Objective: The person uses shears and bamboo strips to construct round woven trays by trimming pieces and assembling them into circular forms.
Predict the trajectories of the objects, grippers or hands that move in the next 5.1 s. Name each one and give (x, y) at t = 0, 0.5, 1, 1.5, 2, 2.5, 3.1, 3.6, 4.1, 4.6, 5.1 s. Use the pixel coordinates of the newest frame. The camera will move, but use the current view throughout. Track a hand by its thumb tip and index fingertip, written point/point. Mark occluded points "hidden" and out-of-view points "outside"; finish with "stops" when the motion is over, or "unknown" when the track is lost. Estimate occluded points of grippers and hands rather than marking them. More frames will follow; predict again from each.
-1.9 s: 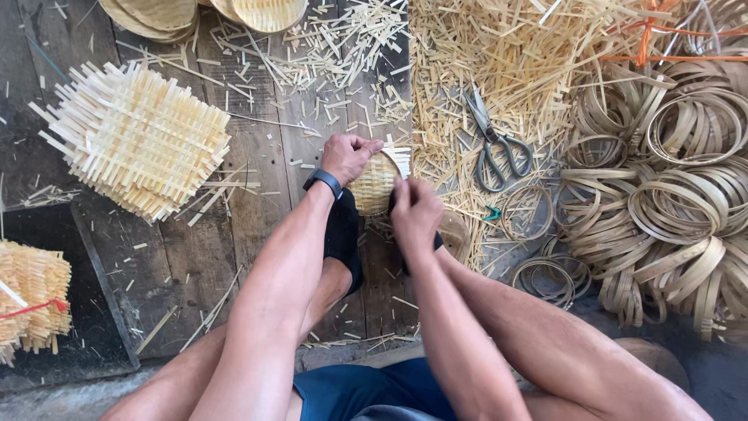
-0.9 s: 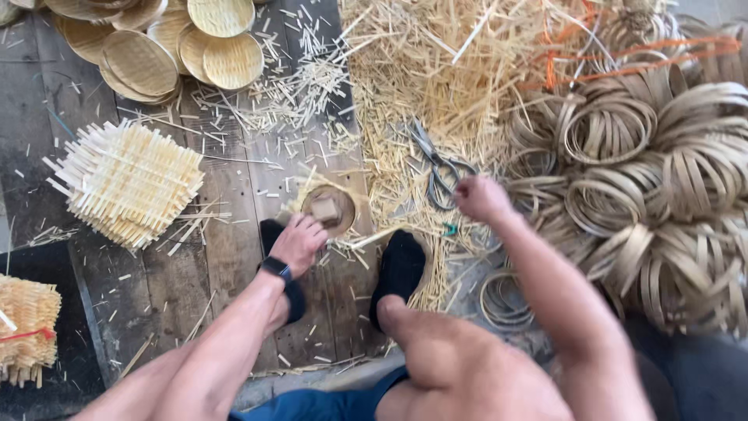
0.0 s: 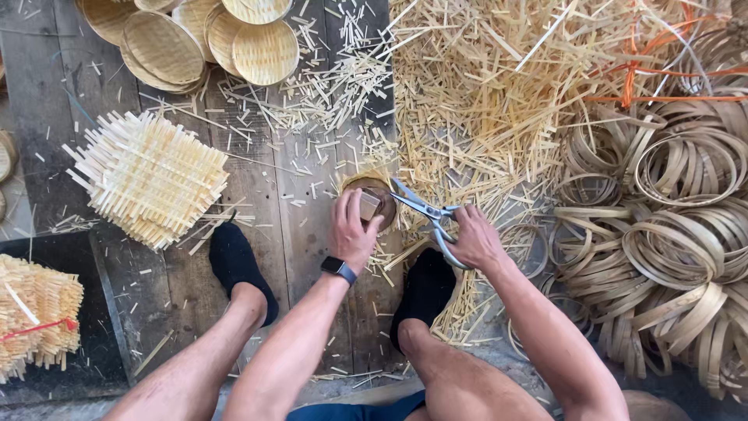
metal shears: (434, 215) (424, 204) (418, 201) (427, 202) (427, 197) (421, 201) (413, 203) (410, 199) (414, 211) (431, 202) (431, 204)
round woven bamboo tray: (368, 202) (371, 202) (368, 203) (367, 205) (366, 208) (362, 208) (365, 212) (367, 217) stops
left hand: (377, 218)/(357, 190) (375, 219)/(371, 189) (378, 218)/(379, 190) (368, 222)/(361, 190) (380, 230)/(374, 199) (378, 227)/(370, 200) (371, 225)/(364, 192) (357, 232)/(381, 214) (353, 230)/(379, 214) (374, 231)/(386, 217) (369, 233)/(383, 219)
right hand: (431, 236)/(454, 216) (437, 217)/(456, 202) (436, 212)/(451, 201) (449, 209)/(461, 203) (451, 207)/(464, 202) (448, 211)/(461, 199) (429, 216)/(451, 198) (429, 217)/(452, 199) (428, 225)/(452, 205) (442, 212)/(464, 200) (444, 216)/(467, 202)

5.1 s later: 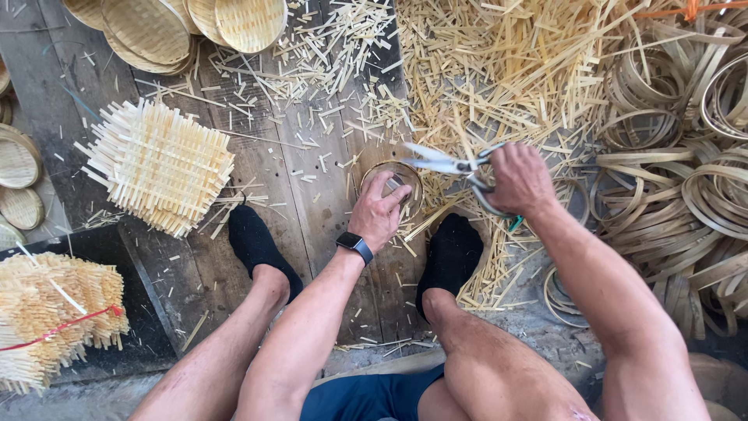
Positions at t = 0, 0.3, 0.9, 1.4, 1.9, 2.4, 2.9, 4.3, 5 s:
metal shears: (463, 167) (457, 172) (496, 142) stops
round woven bamboo tray: (392, 191) (391, 191) (401, 199) (407, 202) (399, 197) (391, 194) (351, 197) hidden hidden
round wooden mold with block handle: (393, 191) (394, 193) (401, 200) (407, 203) (399, 198) (411, 208) (414, 204) (374, 192) hidden
square woven bamboo mat: (158, 161) (158, 161) (158, 161) (158, 161) (158, 161) (158, 161) (158, 161) (54, 125) (370, 200)
left hand: (394, 205)/(409, 189) (386, 209)/(409, 201) (378, 184)/(376, 173) (383, 191)/(380, 182) (386, 220)/(387, 212) (391, 206)/(386, 186) (333, 160)/(336, 178) (98, 186)/(75, 163) (343, 207)/(336, 194)
right hand: (477, 181)/(504, 163) (491, 173)/(500, 164) (425, 186)/(430, 172) (426, 182)/(429, 177) (428, 200)/(433, 200) (401, 206)/(410, 198) (432, 194)/(422, 198) (410, 194)/(410, 189) (400, 196)/(404, 190)

